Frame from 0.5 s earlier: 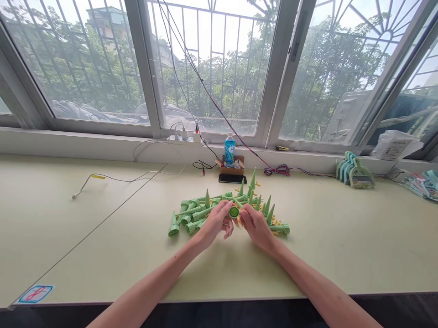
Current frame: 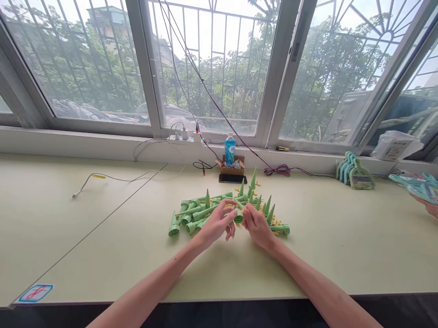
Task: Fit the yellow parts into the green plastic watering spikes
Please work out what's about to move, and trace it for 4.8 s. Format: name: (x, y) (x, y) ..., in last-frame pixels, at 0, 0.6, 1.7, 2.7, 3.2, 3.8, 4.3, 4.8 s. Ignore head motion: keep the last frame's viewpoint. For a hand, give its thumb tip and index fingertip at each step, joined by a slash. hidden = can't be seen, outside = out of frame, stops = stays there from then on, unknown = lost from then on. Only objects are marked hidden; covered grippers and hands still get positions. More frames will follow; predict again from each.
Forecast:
left hand: (239, 208)/(238, 207) (241, 220)/(240, 206) (236, 204)/(235, 209) (239, 217)/(237, 204) (230, 200)/(233, 206) (233, 204)/(235, 208) (239, 212)/(236, 205) (238, 210)/(236, 201)

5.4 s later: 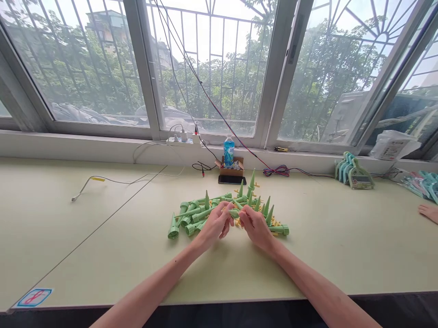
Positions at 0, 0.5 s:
left hand: (233, 203)/(236, 210) (239, 211)/(235, 207)

